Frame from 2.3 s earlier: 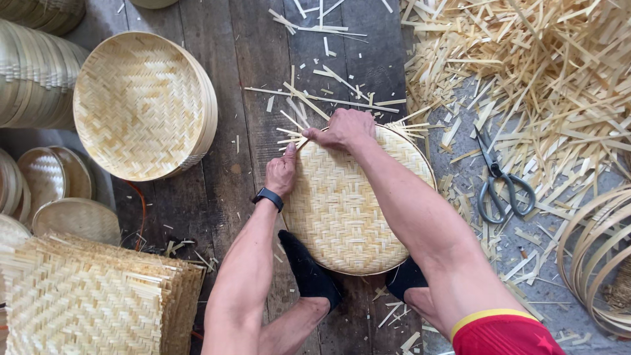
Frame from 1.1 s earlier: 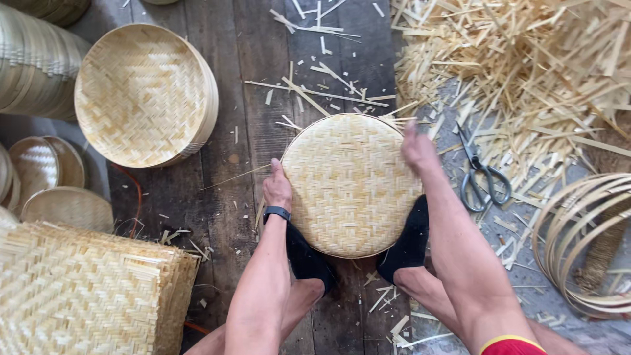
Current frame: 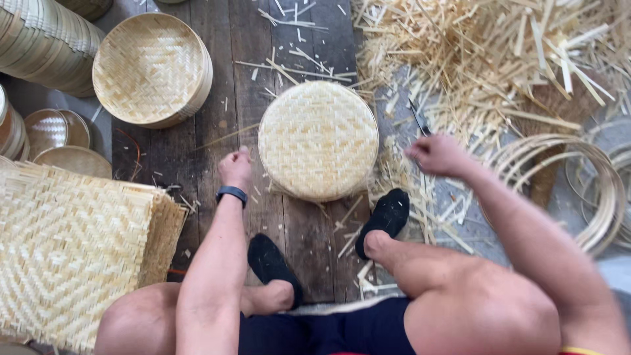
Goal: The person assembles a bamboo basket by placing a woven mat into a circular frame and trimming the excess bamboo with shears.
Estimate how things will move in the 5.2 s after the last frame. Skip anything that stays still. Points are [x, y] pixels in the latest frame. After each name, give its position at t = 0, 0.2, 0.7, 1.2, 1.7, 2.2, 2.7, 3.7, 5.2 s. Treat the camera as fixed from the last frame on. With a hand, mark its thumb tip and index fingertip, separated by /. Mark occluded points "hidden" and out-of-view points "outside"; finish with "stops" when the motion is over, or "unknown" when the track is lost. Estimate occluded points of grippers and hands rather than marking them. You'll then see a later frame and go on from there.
round woven bamboo basket: [318, 141] [321, 144] [326, 113] [319, 142] [325, 110] [325, 148] [317, 144] [314, 150] [317, 154]
round wooden mold with two handles: hidden hidden [322, 99] [319, 142] [322, 110] [325, 149] [317, 145] [314, 152] [316, 156]
metal shears: [426, 131] [426, 131] [426, 131] [426, 131] [426, 131] [426, 131] [427, 144] [400, 116] [382, 146]
left hand: [245, 148]/[246, 158] [258, 139]/[258, 143] [224, 105]/[243, 108] [289, 144]/[260, 138] [299, 141]/[271, 111] [305, 157]/[285, 129] [347, 148]/[329, 113] [338, 168]/[336, 129] [332, 184]/[347, 153]
right hand: [407, 153]/[415, 155] [379, 153]/[385, 151] [418, 96]/[403, 97] [351, 138]/[362, 111] [345, 120]/[340, 87] [381, 134]/[383, 123] [425, 171]/[444, 159] [382, 123]/[385, 132] [394, 145]/[404, 144]

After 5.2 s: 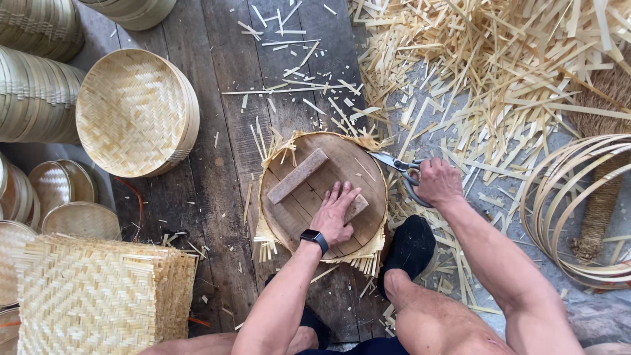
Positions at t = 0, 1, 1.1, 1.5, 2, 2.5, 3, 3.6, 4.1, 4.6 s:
metal shears: [402, 167] [405, 172] [389, 163] [397, 163] [396, 163] [387, 157] [377, 156] [380, 155] [392, 155] [396, 157]
left hand: [344, 226]/[358, 190] [336, 182]/[294, 183] [318, 157]/[289, 190] [341, 159]/[296, 185] [356, 177]/[299, 179] [368, 193]/[308, 174] [372, 209]/[318, 171] [361, 232]/[329, 175] [346, 232]/[343, 184] [338, 233]/[352, 196]
right hand: [415, 170]/[428, 166] [408, 184]/[433, 172] [397, 175]/[419, 165] [411, 168]/[424, 165] [408, 169]/[427, 163] [395, 164]/[414, 154] [390, 163]/[403, 153] [404, 153]/[412, 156] [411, 157]/[420, 157] [415, 160]/[422, 160]

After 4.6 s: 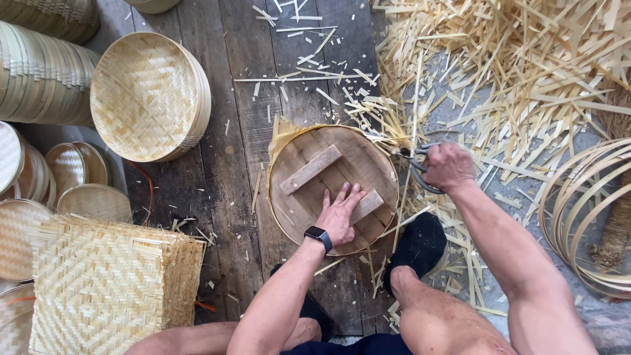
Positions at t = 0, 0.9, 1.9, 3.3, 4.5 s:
metal shears: [409, 153] [402, 147] [404, 155] [402, 150] [435, 121]
left hand: [347, 229]/[362, 192] [326, 235]/[356, 211] [369, 181]/[307, 167] [373, 219]/[331, 164] [365, 208]/[348, 166]
right hand: [429, 157]/[437, 157] [426, 150]/[433, 151] [411, 158]/[428, 156] [418, 152]/[428, 152] [439, 144]/[463, 144]

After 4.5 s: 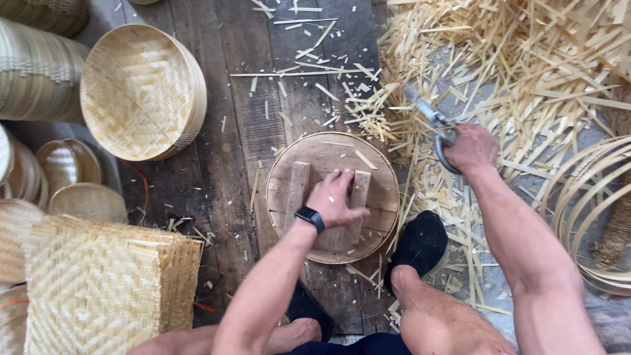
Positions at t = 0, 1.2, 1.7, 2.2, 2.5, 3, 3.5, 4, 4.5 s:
round woven bamboo basket: [332, 198] [330, 194] [332, 192] [331, 173] [337, 168] [335, 170] [314, 155] [362, 164] [304, 164]
round wooden mold with two handles: [332, 198] [330, 195] [333, 192] [334, 172] [339, 166] [337, 167] [335, 153] [380, 162] [400, 197]
metal shears: [435, 119] [473, 130] stops
left hand: [365, 213]/[347, 169] [283, 156]/[278, 152] [274, 188]/[264, 192] [274, 197]/[272, 203] [323, 230]/[317, 232] [307, 219]/[295, 218] [286, 226]/[268, 217] [324, 204]/[315, 167] [272, 185]/[247, 151]
right hand: [440, 145]/[464, 145] [388, 198]/[395, 192] [392, 199]/[398, 196] [391, 175]/[397, 171] [396, 191]/[400, 190] [396, 187]/[407, 178] [326, 179]/[340, 148] [364, 191]/[363, 165] [442, 221]/[417, 194]

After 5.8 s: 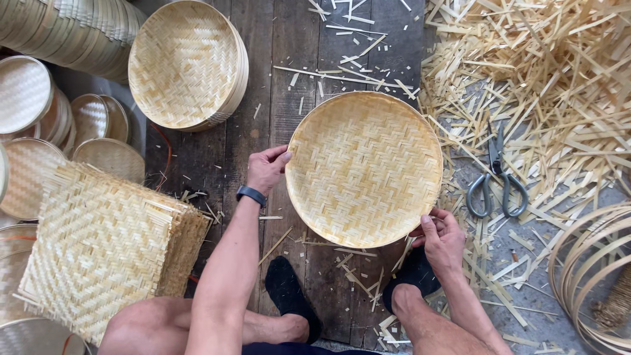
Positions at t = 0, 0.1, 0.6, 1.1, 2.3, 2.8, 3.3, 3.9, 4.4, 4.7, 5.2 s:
round woven bamboo basket: [364, 169] [364, 169] [368, 162] [378, 155] [169, 54] [178, 75] stops
square woven bamboo mat: [99, 251] [99, 251] [99, 251] [99, 251] [99, 251] [99, 251] [101, 261] [81, 176] [364, 180] [362, 178] [372, 170]
left hand: [289, 152]/[289, 145] [290, 152]/[287, 146] [262, 136]/[237, 134] [363, 244]/[379, 221] [205, 112]/[209, 96] [173, 138]/[172, 122] [159, 275]/[144, 262] [120, 294]/[109, 260] [308, 193]/[291, 178] [292, 181]/[285, 177] [338, 222]/[337, 224]
right hand: [424, 216]/[425, 210] [424, 217]/[426, 211] [418, 220]/[418, 217] [426, 236]/[429, 232] [415, 222]/[419, 220] [425, 230]/[429, 230] [434, 228]/[438, 229] [425, 224]/[431, 222] [435, 206]/[440, 199] [429, 208]/[453, 197] [345, 223]/[350, 188]

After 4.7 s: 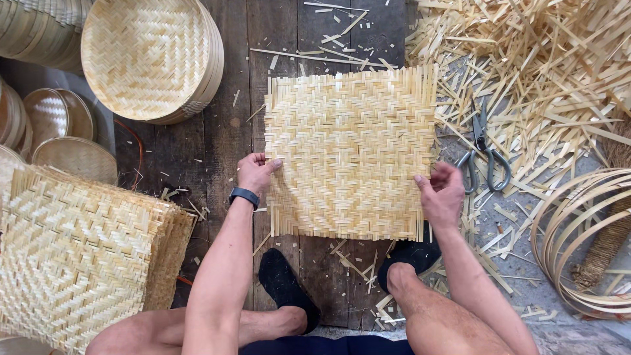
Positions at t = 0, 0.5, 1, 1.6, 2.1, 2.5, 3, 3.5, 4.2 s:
square woven bamboo mat: [351, 154] [364, 142] [345, 145] [340, 143] [348, 148] [350, 138] [350, 137] [329, 141] [343, 185]
left hand: [279, 161]/[272, 158] [334, 196]/[333, 198] [281, 163]/[275, 159] [274, 156]/[267, 152] [279, 158]/[271, 152] [303, 164]/[284, 165] [337, 216]/[334, 221] [321, 217]/[323, 217] [347, 180]/[374, 190]
right hand: [418, 178]/[439, 166] [339, 198]/[342, 162] [338, 194]/[340, 158] [342, 192]/[343, 157] [418, 160]/[425, 154] [419, 153]/[429, 149] [416, 153]/[428, 149] [523, 192]/[541, 195] [606, 272]/[595, 269]

